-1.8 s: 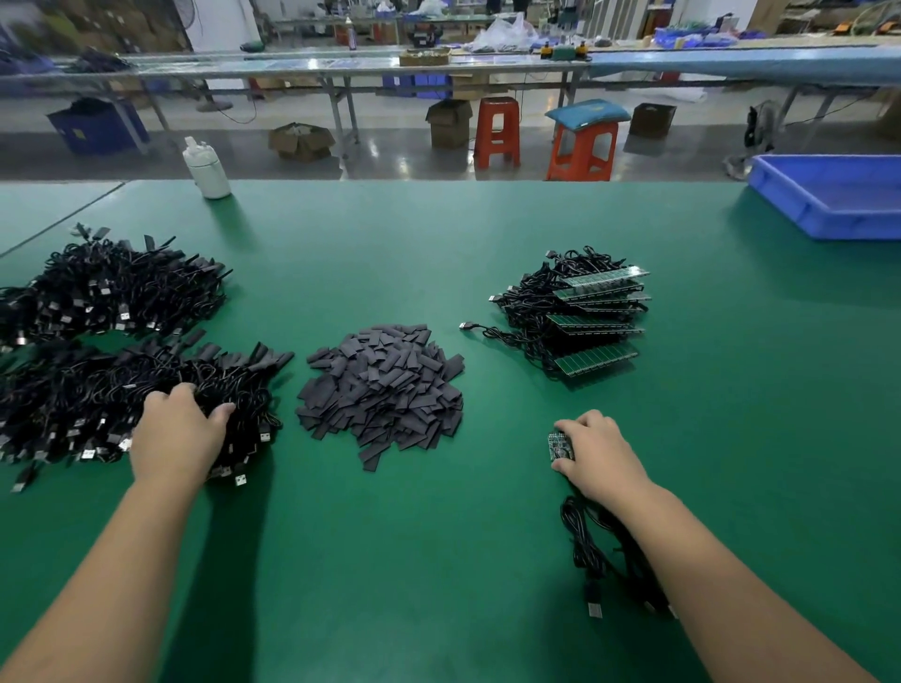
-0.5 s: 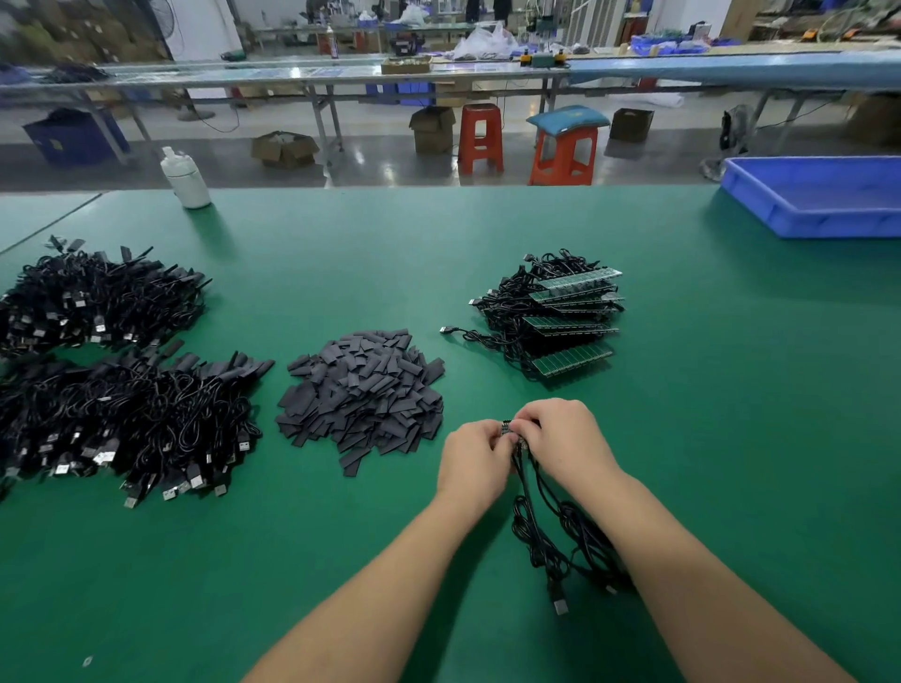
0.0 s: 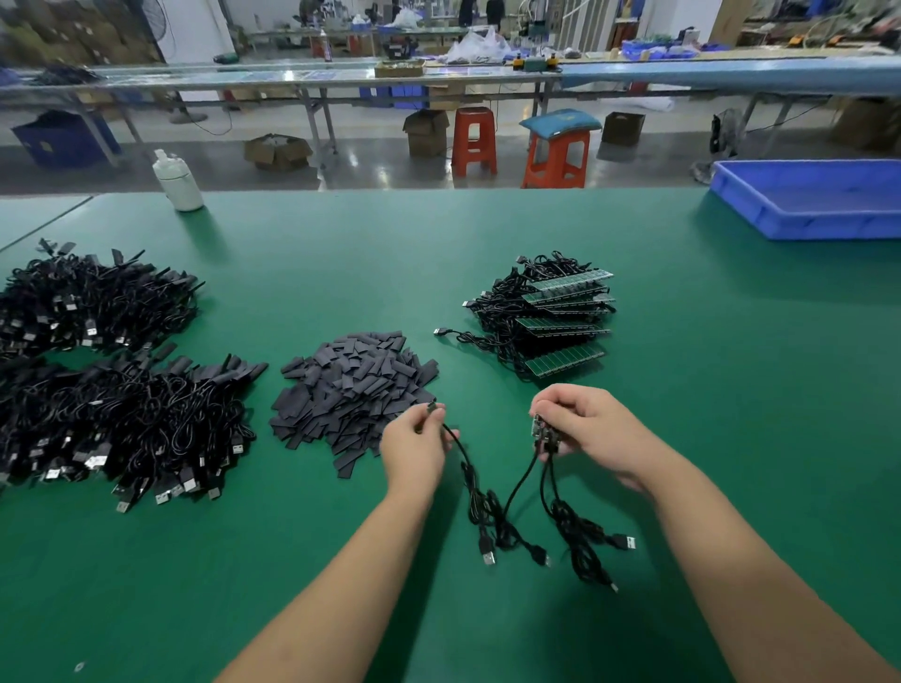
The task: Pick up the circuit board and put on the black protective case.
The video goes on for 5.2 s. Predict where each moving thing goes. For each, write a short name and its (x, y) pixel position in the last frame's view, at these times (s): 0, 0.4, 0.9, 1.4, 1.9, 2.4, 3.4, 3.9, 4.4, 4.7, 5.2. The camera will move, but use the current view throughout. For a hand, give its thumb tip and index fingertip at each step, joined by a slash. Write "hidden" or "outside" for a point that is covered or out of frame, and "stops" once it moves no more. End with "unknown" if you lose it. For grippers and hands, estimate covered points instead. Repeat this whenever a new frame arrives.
circuit board with black USB cable: (477, 496) (461, 512) (477, 525) (497, 532) (503, 547) stops
circuit board with black USB cable: (515, 496) (547, 509) (527, 487) stops
circuit board with black USB cable: (560, 513) (594, 512) (585, 496) stops
circuit board with black USB cable: (574, 521) (611, 497) (599, 497) stops
black protective sleeve: hidden hidden hidden hidden hidden (338, 455) (403, 488) (408, 483) (415, 489) (425, 490) (433, 484)
left hand: (437, 413)/(447, 419) (443, 423)/(448, 435) (443, 433)/(448, 435) (375, 440)/(370, 436) (357, 452)/(339, 445) (355, 457)/(344, 456) (408, 496)/(415, 475) (408, 491)/(416, 476) (414, 498)/(420, 478) (425, 496)/(431, 483) (428, 482)/(440, 479)
right hand: (532, 407)/(527, 418) (556, 397)/(540, 397) (446, 439)/(436, 437) (451, 457)/(446, 456) (456, 466)/(444, 457) (457, 468)/(443, 460) (453, 474)/(435, 469) (449, 478)/(433, 481) stops

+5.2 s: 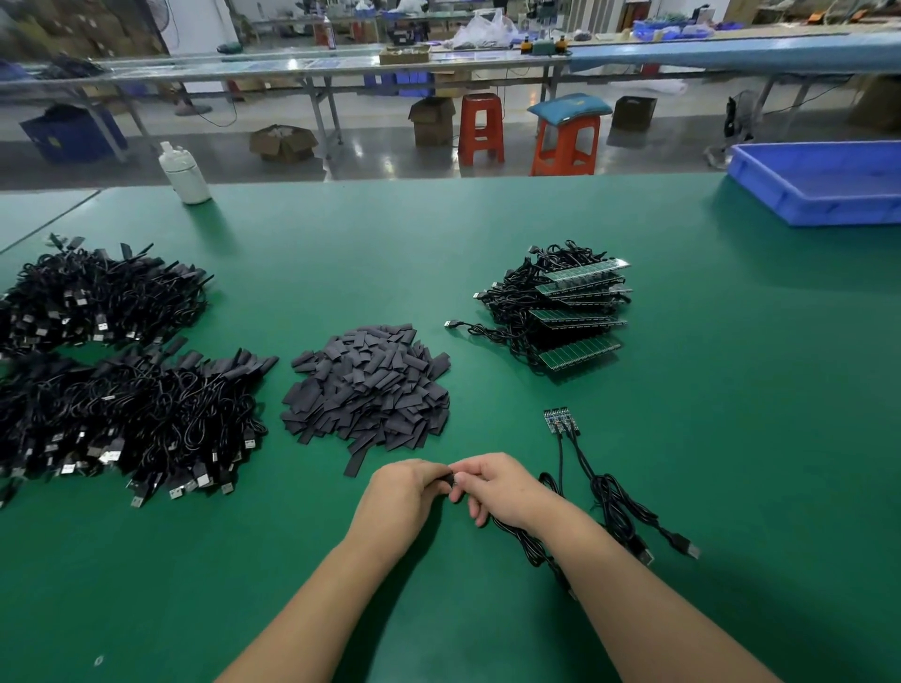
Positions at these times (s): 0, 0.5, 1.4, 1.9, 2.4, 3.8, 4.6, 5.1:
circuit board with black USB cable: (524, 539) (522, 536) (521, 535) (476, 460) (267, 432) hidden hidden hidden
circuit board with black USB cable: (550, 482) (550, 482) (550, 482) (550, 482) (550, 482) (524, 520) (524, 523) (499, 537)
circuit board with black USB cable: (602, 493) (602, 493) (602, 493) (602, 493) hidden (563, 504) (556, 511) (585, 492)
circuit board with black USB cable: (617, 493) (617, 493) (617, 493) (617, 493) hidden (580, 507) (567, 523) (599, 488)
black protective sleeve: (446, 479) (450, 474) (463, 467) (485, 380) (287, 379) hidden hidden hidden
left hand: (442, 477)/(454, 474) (449, 471)/(454, 462) (447, 474)/(458, 413) (481, 472)/(488, 482) (296, 386)/(287, 385) (507, 426)/(505, 438) (498, 423)/(506, 444) (469, 435)/(472, 441)
right hand: (461, 474)/(441, 476) (466, 474)/(441, 464) (474, 468)/(451, 448) (483, 403)/(474, 380) (547, 443)/(550, 413) (508, 415)/(511, 415) (507, 415)/(505, 424) (574, 396)/(576, 373)

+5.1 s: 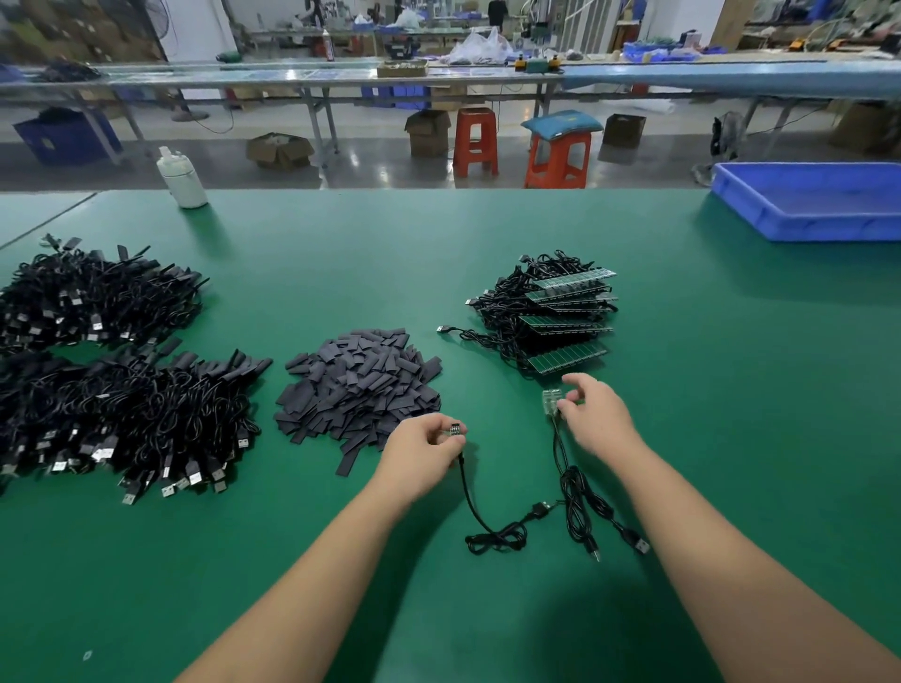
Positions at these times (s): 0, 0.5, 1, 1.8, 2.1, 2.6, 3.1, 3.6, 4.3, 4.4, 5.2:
circuit board with black USB cable: (486, 528) (467, 495) (477, 543) (511, 540) stops
black protective sleeve: hidden hidden hidden hidden (341, 441) (437, 466) (443, 468) (437, 470) (438, 478) stops
left hand: (459, 436)/(462, 441) (438, 408)/(443, 417) (443, 442)/(444, 446) (356, 442)/(346, 436) (356, 439)/(345, 435) (437, 472)/(441, 457) (441, 478)/(441, 457) (433, 477)/(435, 465) (435, 484)/(441, 468) (437, 481)/(440, 465) (442, 482)/(445, 474)
right hand: (561, 399)/(563, 377) (444, 466)/(446, 490) (453, 464)/(463, 441) (466, 471)/(454, 458) (465, 468)/(453, 463) (469, 465)/(453, 465) (463, 466)/(449, 467) stops

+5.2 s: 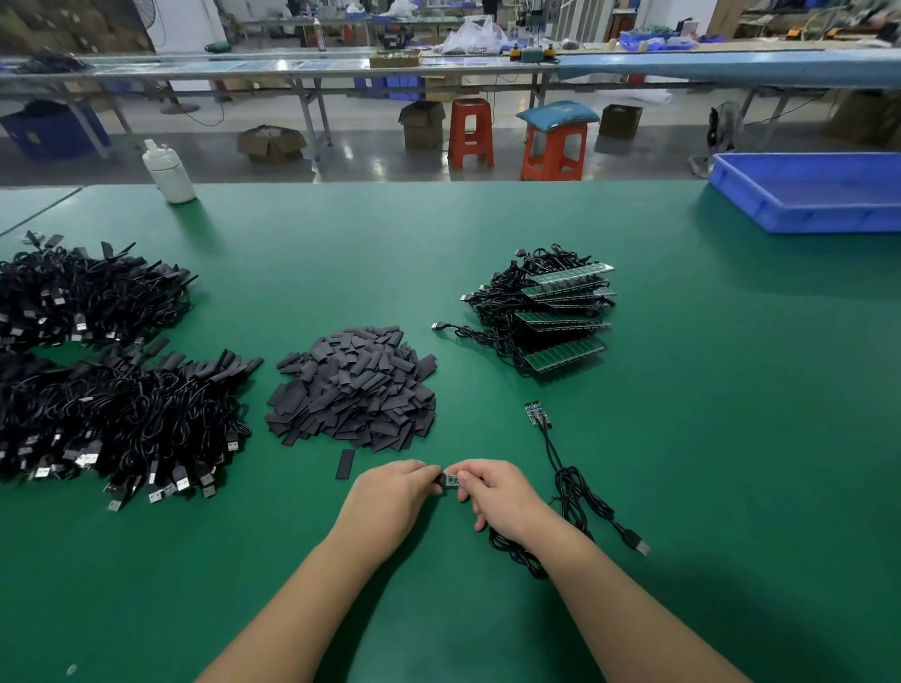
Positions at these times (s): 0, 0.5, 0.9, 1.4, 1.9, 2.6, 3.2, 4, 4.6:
circuit board with black USB cable: (508, 546) (509, 546) (504, 543) (504, 543) (504, 545) (506, 545) (503, 539) (482, 496) (234, 377)
black protective sleeve: (438, 480) (447, 481) (441, 476) (443, 478) (442, 482) (443, 483) (448, 477) (475, 410) (229, 332)
left hand: (437, 484)/(440, 475) (448, 477)/(452, 468) (436, 474)/(440, 460) (412, 511)/(433, 479) (409, 501)/(434, 466) (429, 504)/(441, 485) (432, 482)/(444, 463) (448, 476)/(445, 460) (242, 380)/(233, 389)
right hand: (461, 472)/(442, 473) (462, 475)/(444, 450) (457, 469)/(447, 487) (455, 475)/(447, 495) (453, 477)/(446, 498) (451, 480)/(444, 501) (456, 477)/(444, 490) (479, 437)/(466, 437) (529, 451)/(537, 431)

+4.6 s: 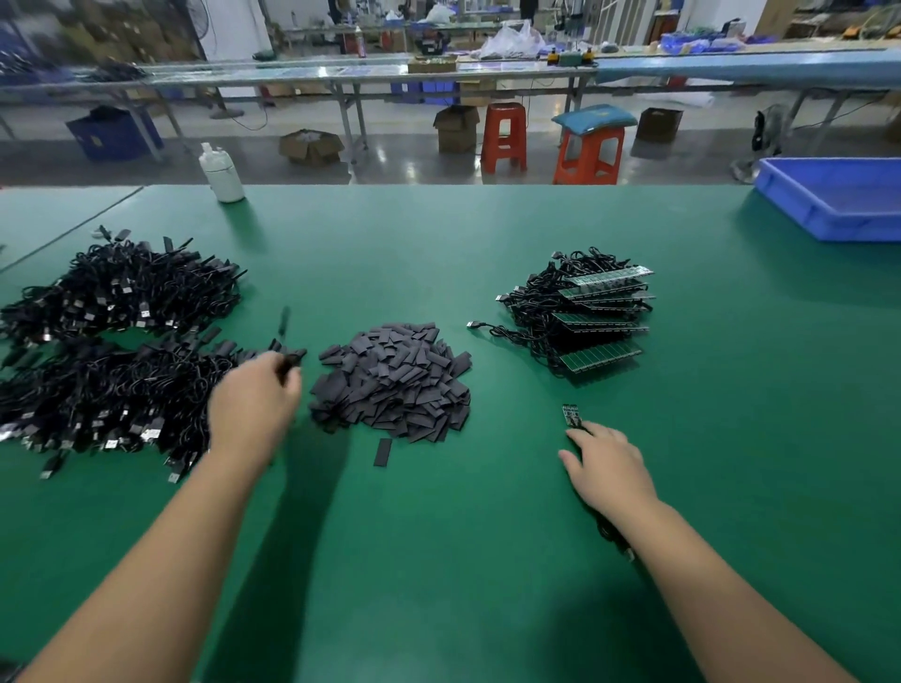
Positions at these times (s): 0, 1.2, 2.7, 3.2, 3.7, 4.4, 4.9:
circuit board with black USB cable: (602, 524) (570, 510) (566, 493) (563, 469) (546, 499) (547, 527) (553, 547)
circuit board with black USB cable: (614, 535) (583, 523) (556, 507) (555, 473) (601, 478) stops
left hand: (293, 367)/(284, 375) (410, 387)/(414, 381) (510, 410)/(499, 424) (479, 382)/(485, 396) (474, 395)/(478, 397) (474, 426)/(476, 421) (387, 453)/(372, 459)
right hand: (562, 450)/(570, 431) (518, 429)/(524, 414) (519, 405)/(513, 402) (536, 394)/(529, 391) (598, 379)/(591, 369) (477, 435)/(463, 438) (495, 462)/(489, 466)

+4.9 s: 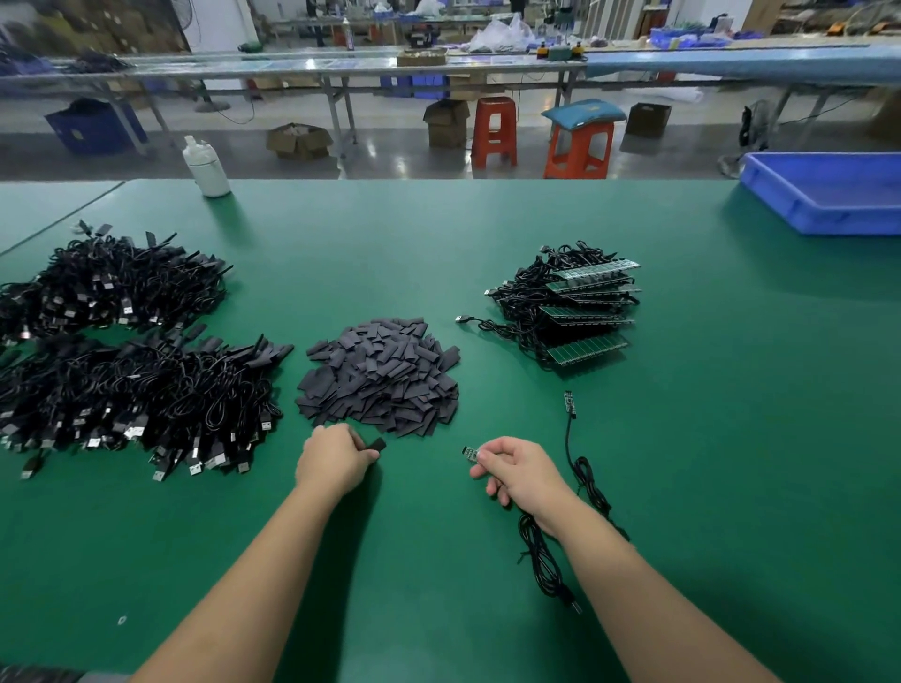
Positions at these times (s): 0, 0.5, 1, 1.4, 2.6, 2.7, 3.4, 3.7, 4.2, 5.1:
circuit board with black USB cable: (532, 535) (533, 541) (535, 543) (535, 545) (528, 540) (528, 540) (529, 537) (529, 538) (530, 539) (495, 482)
black protective sleeve: (374, 446) (411, 464) (437, 462) (452, 461) (465, 461) (466, 461) (464, 462) (465, 463) (473, 464) (530, 392)
left hand: (375, 448)/(360, 453) (414, 472)/(401, 468) (435, 462)/(438, 447) (451, 467)/(456, 454) (463, 459)/(467, 454) (461, 459)/(467, 454) (460, 463)/(466, 455) (463, 465)/(469, 458) (456, 473)/(462, 469) (489, 478)/(492, 475)
right hand: (483, 455)/(477, 459) (477, 461)/(465, 464) (481, 465)/(462, 461) (481, 465)/(463, 465) (479, 463)/(466, 479) (478, 463)/(466, 480) (476, 466)/(472, 487) (475, 469)/(471, 488) (480, 467)/(462, 479) (520, 414)/(510, 403)

